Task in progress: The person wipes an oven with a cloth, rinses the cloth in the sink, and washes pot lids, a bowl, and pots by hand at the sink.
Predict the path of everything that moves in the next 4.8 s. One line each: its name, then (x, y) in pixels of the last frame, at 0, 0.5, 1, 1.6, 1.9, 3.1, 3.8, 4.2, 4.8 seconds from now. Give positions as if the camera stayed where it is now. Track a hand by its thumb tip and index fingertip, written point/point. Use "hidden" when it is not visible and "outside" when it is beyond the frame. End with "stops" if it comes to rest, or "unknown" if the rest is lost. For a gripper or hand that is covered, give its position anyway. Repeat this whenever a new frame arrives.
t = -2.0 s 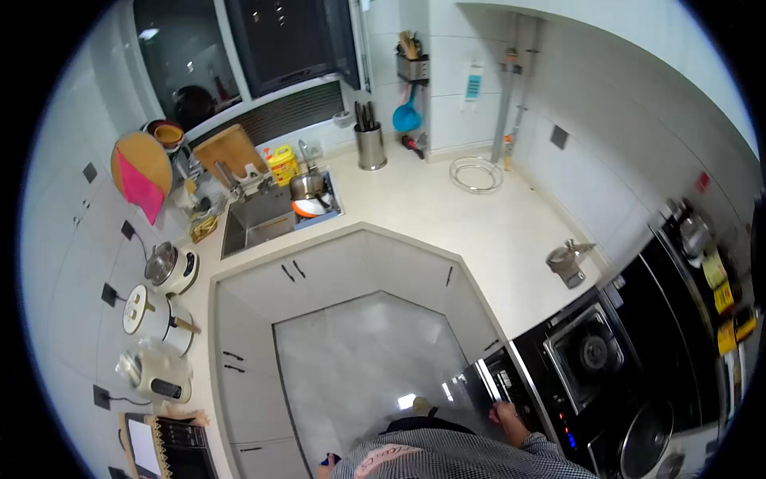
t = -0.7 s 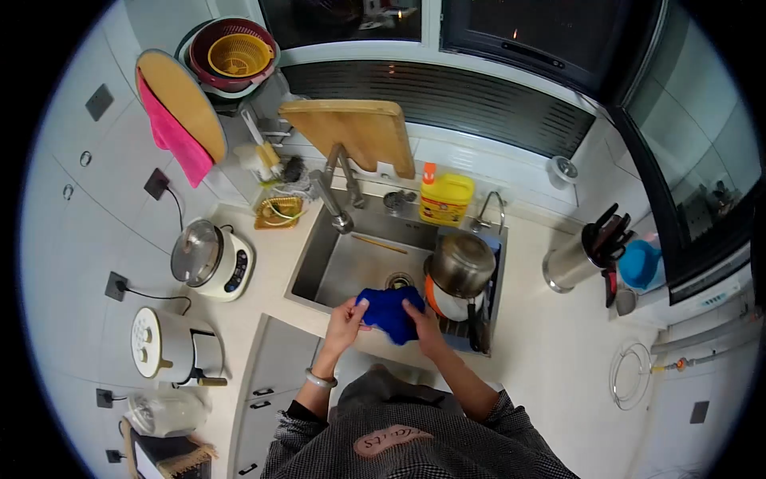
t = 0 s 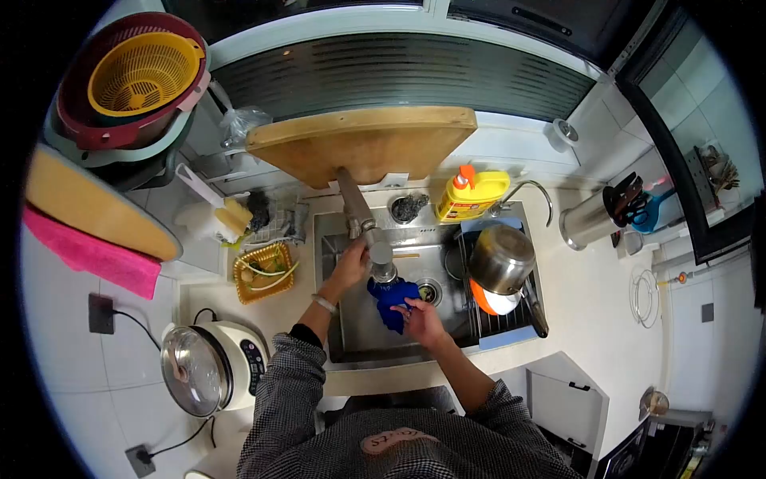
blue cloth: (393, 301) (405, 292) (401, 286) (397, 280) (399, 278) (398, 274) (389, 275) (394, 295) (414, 273)
faucet lever handle: (347, 243) (370, 237) stops
left hand: (369, 255)/(372, 238) (374, 274)/(377, 264) (407, 303)/(409, 296) (410, 292)/(410, 287) (400, 275)/(401, 269) (411, 270)/(409, 256) (408, 289)/(404, 268) (396, 297)/(388, 276) (413, 293)/(409, 266)
right hand: (408, 300)/(401, 296) (408, 288)/(409, 284) (401, 285)/(384, 284) (393, 282)/(388, 276) (408, 277)/(394, 277) (400, 284)/(391, 282) (407, 270)/(391, 270) (406, 282)/(396, 288) (410, 279)/(415, 268)

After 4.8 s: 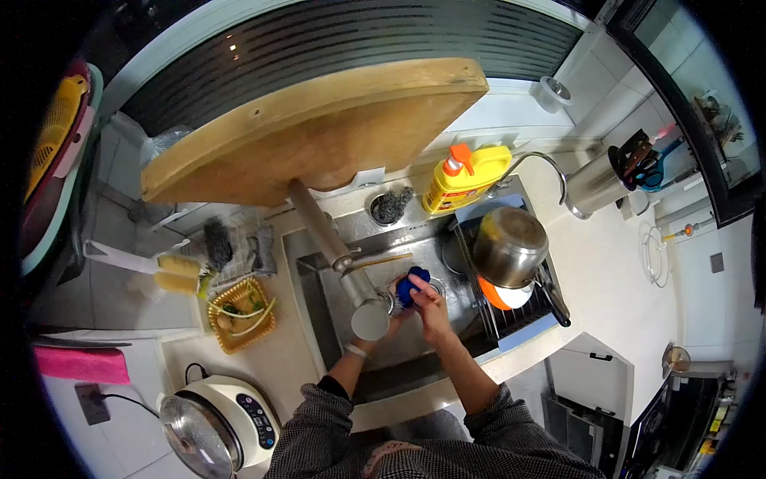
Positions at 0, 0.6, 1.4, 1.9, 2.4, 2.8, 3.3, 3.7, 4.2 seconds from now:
blue cloth: (412, 285) (412, 307) (400, 304) (398, 292) (394, 327) (406, 310) (408, 312) (408, 324) (392, 321)
left hand: (415, 309)/(404, 278) (435, 337)/(429, 323) (399, 292)/(398, 281) (405, 289)/(399, 282) (371, 308)/(368, 298) (377, 312)/(374, 302) (361, 300)/(368, 299) (424, 338)/(430, 326) (392, 288)/(390, 287)
right hand: (409, 294)/(411, 277) (406, 294)/(394, 297) (399, 296)/(386, 292) (397, 285)/(384, 288) (397, 302)/(394, 302) (402, 297)/(399, 292) (426, 302)/(431, 296) (404, 293)/(387, 293) (394, 296)/(379, 297)

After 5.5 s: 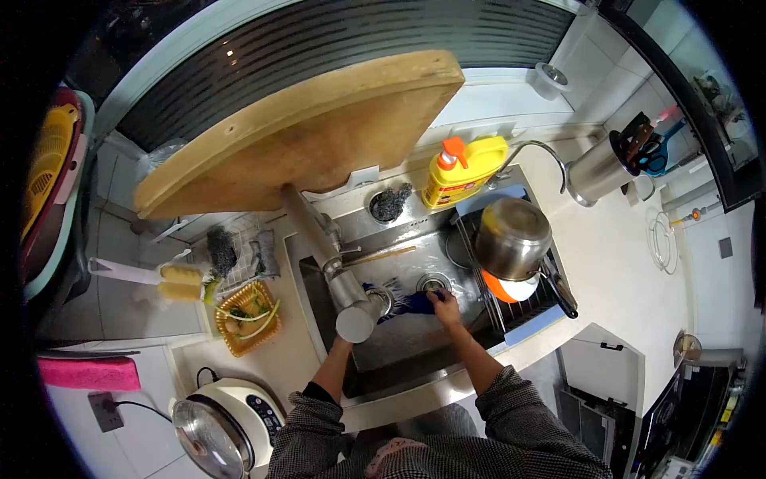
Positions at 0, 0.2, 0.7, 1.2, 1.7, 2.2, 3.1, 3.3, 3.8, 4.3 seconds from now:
blue cloth: (407, 304) (396, 299) (403, 311) (382, 323) (393, 310) (409, 299) (413, 314) (416, 324) (438, 321) (449, 296)
left hand: (360, 302)/(367, 297) (363, 301)/(369, 297) (376, 305)/(379, 289) (380, 312)/(379, 295) (360, 273)/(356, 269) (404, 334)/(412, 322) (413, 324)/(410, 323) (428, 336)/(425, 338) (418, 332)/(458, 296) (465, 298)/(438, 291)
right hand: (428, 292)/(431, 289) (413, 300)/(419, 284) (411, 296)/(410, 288) (348, 241)/(341, 252) (408, 301)/(400, 304) (412, 312)/(405, 307) (426, 314)/(422, 308) (422, 314)/(416, 309) (435, 348)/(439, 346) (440, 301)/(437, 310)

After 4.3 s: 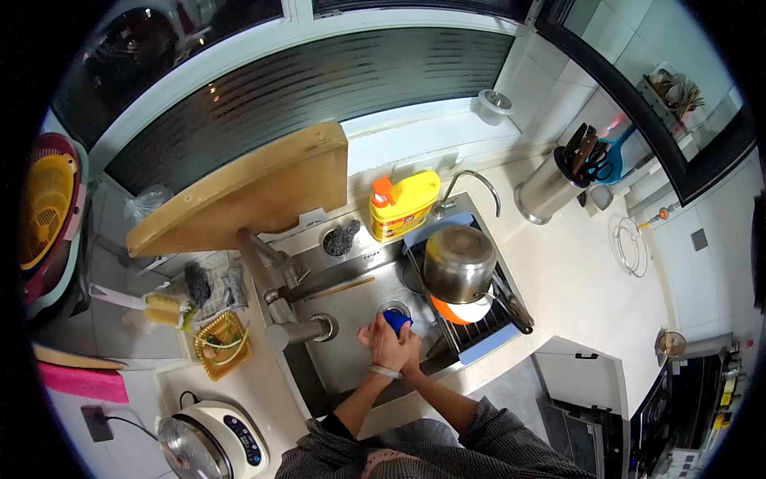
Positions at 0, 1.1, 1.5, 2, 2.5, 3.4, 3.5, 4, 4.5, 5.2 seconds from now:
blue cloth: (396, 321) (400, 328) (394, 344) (375, 347) (404, 331) (408, 346) (408, 340) (383, 326) (381, 345) (457, 385)
left hand: (410, 322)/(386, 317) (412, 288)/(418, 296) (390, 308)/(398, 317) (363, 318)/(371, 322) (409, 325)/(407, 316) (425, 279)/(433, 294) (415, 283)/(424, 297) (391, 320)/(380, 309) (389, 342)/(383, 334) (483, 405)/(472, 373)
right hand: (389, 326)/(389, 334) (397, 347)/(410, 348) (380, 350)/(385, 358) (371, 358)/(379, 352) (404, 355)/(392, 358) (397, 370)/(413, 364) (388, 355)/(396, 352) (375, 356)/(385, 331) (386, 390)/(379, 376) (460, 388)/(440, 377)

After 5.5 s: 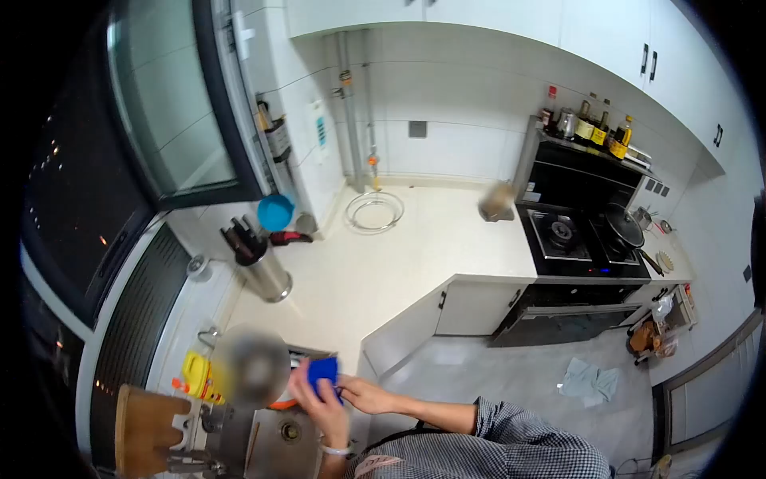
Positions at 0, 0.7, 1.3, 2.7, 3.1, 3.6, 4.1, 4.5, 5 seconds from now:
blue cloth: (323, 377) (514, 255) (489, 239) (485, 251) stops
glass pot lid: (497, 201) (497, 201) (497, 201) (476, 202) (443, 216) (408, 264) (340, 406) outside outside
metal lid stand: (499, 213) (499, 213) (499, 213) (496, 205) (489, 204) (440, 220) (345, 303) (273, 435) (272, 435)
left hand: (329, 382)/(314, 370) (503, 267)/(501, 254) (372, 174)/(375, 177) (472, 198)/(471, 196) (448, 212)/(444, 205) (414, 262)/(406, 253) (342, 418)/(330, 404) outside outside
right hand: (337, 395)/(324, 380) (514, 246)/(507, 251) (485, 253)/(486, 239) (506, 183)/(510, 187) (502, 182)/(500, 189) (456, 191)/(454, 198) (349, 269)/(351, 277) (260, 405)/(264, 410) (269, 433)/(270, 432)

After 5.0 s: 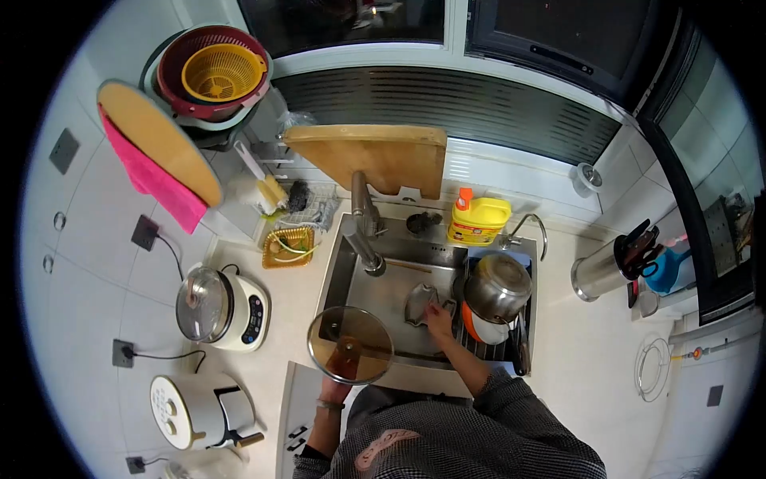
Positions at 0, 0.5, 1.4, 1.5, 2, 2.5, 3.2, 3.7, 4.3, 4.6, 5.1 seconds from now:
glass pot lid: (351, 345) (385, 307) (381, 291) (382, 290) (385, 295) (392, 289) (394, 288) (394, 288) (396, 287) (390, 299) (382, 295)
grey dishcloth: (317, 207) (317, 207) (317, 207) (317, 211) (370, 285) (404, 299) (399, 302) (403, 304) (407, 304) (376, 283) (403, 276)
left hand: (337, 353)/(345, 342) (361, 279)/(362, 267) (335, 215)/(334, 203) (328, 213)/(329, 204) (369, 274)/(372, 264) (390, 304)/(399, 300) (385, 302)/(397, 298) (397, 305)/(405, 295) (394, 307)/(405, 299) (376, 293)/(384, 288) (398, 281)/(402, 270)
right hand: (428, 307)/(429, 305) (415, 309)/(410, 306) (408, 303)/(405, 298) (408, 302)/(405, 298) (402, 306)/(403, 301) (401, 311)/(410, 298) (404, 311)/(413, 293) (403, 312)/(411, 297) (405, 309)/(412, 295) (401, 315)/(410, 298) (394, 311)/(403, 291)

